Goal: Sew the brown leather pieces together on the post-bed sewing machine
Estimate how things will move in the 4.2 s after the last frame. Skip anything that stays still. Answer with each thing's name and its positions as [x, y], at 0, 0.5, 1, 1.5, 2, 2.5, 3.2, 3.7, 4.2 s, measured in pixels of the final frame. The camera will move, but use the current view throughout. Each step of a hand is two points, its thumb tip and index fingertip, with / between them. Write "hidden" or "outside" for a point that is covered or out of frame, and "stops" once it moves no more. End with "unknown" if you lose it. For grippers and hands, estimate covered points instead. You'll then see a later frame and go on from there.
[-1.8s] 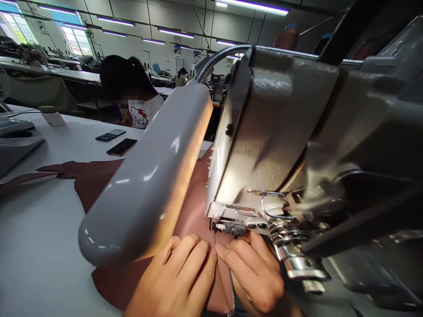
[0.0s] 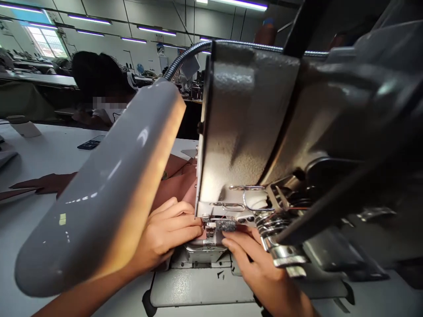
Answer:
brown leather piece with seams: [180, 185] [169, 194] [174, 195] [149, 217] [144, 212] [174, 209] [178, 190] [159, 222] [148, 204]
left hand: [195, 231]/[203, 236] [184, 219]/[203, 226] [193, 225]/[205, 230] [183, 223]/[203, 229] [185, 222]/[204, 226] [186, 214]/[201, 227] [186, 212]/[202, 227] [183, 213]/[204, 227] [188, 218]/[205, 223]
right hand: [236, 240]/[225, 234] [258, 244]/[250, 247] [250, 248]/[246, 248] [238, 250]/[227, 252] [228, 251]/[208, 245] [254, 247]/[243, 239] [252, 249]/[245, 250] [253, 250]/[243, 250] [254, 242]/[254, 244]

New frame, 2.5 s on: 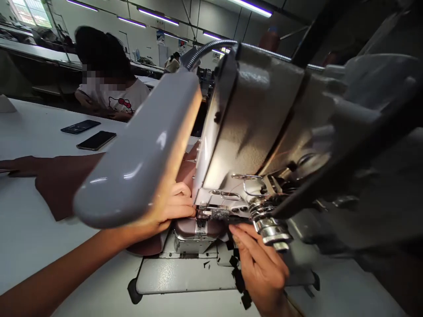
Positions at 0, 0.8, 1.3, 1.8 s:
brown leather piece with seams: [169, 198] [174, 180] [153, 210] [143, 192]
right hand: [241, 237]/[232, 230] [237, 242]/[231, 243] [238, 243]/[229, 244] [241, 235]/[240, 237]

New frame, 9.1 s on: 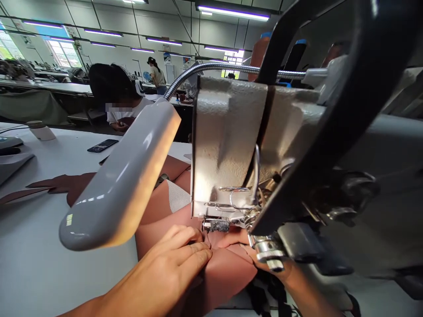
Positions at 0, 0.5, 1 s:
left hand: [203, 273]/[218, 263] [192, 273]/[209, 263] [206, 280]/[214, 257]

